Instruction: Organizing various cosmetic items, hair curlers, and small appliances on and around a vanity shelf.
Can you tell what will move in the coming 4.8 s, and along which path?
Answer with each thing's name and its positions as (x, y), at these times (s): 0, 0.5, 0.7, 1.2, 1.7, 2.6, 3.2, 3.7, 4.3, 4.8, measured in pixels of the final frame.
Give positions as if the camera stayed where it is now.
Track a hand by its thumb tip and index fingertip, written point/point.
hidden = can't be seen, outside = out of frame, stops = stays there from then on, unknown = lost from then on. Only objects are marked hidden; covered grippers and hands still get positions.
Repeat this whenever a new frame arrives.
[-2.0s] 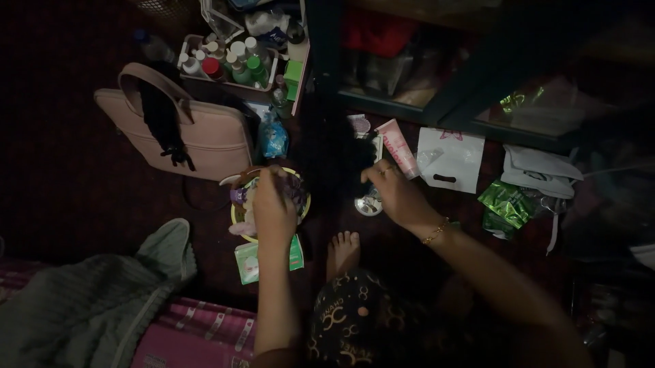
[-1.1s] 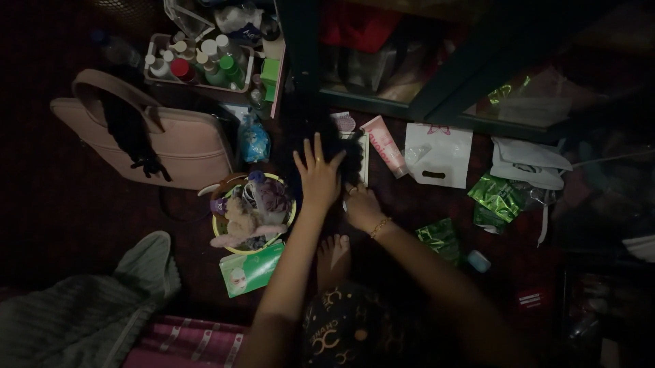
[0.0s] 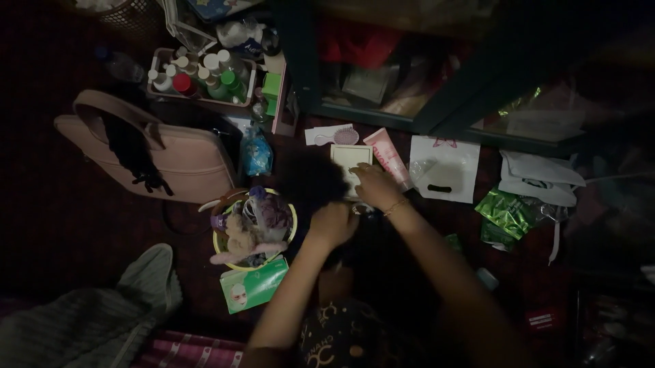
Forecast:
pink hairbrush: (343, 136) (343, 136) (338, 132) (341, 139) (348, 141) outside hidden hidden hidden hidden
black fluffy item: (310, 177) (277, 170) stops
left hand: (352, 218)/(345, 216) (326, 151)/(321, 141) (326, 150)/(322, 140) (324, 149)/(319, 139) (320, 163)/(318, 149) (546, 316)/(537, 280) unknown
right hand: (358, 188)/(352, 169) (339, 168)/(337, 139) (341, 170)/(340, 139) (348, 175)/(348, 145) (365, 173)/(368, 138) outside unknown

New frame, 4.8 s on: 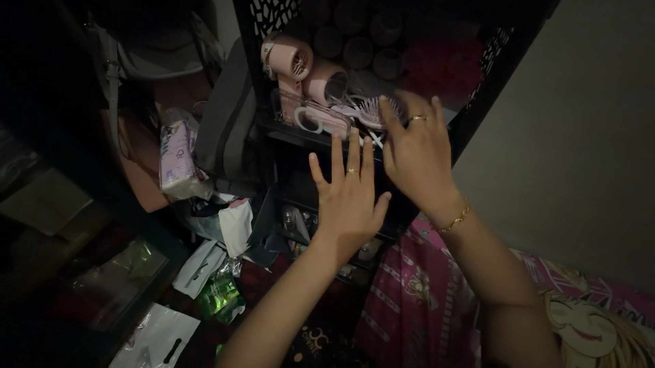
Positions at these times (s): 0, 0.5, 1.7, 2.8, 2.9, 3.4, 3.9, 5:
left hand: (387, 193)/(364, 139) (320, 223)/(298, 171) outside outside outside outside outside outside
right hand: (389, 137)/(382, 98) (313, 202)/(294, 161) outside outside outside outside outside outside

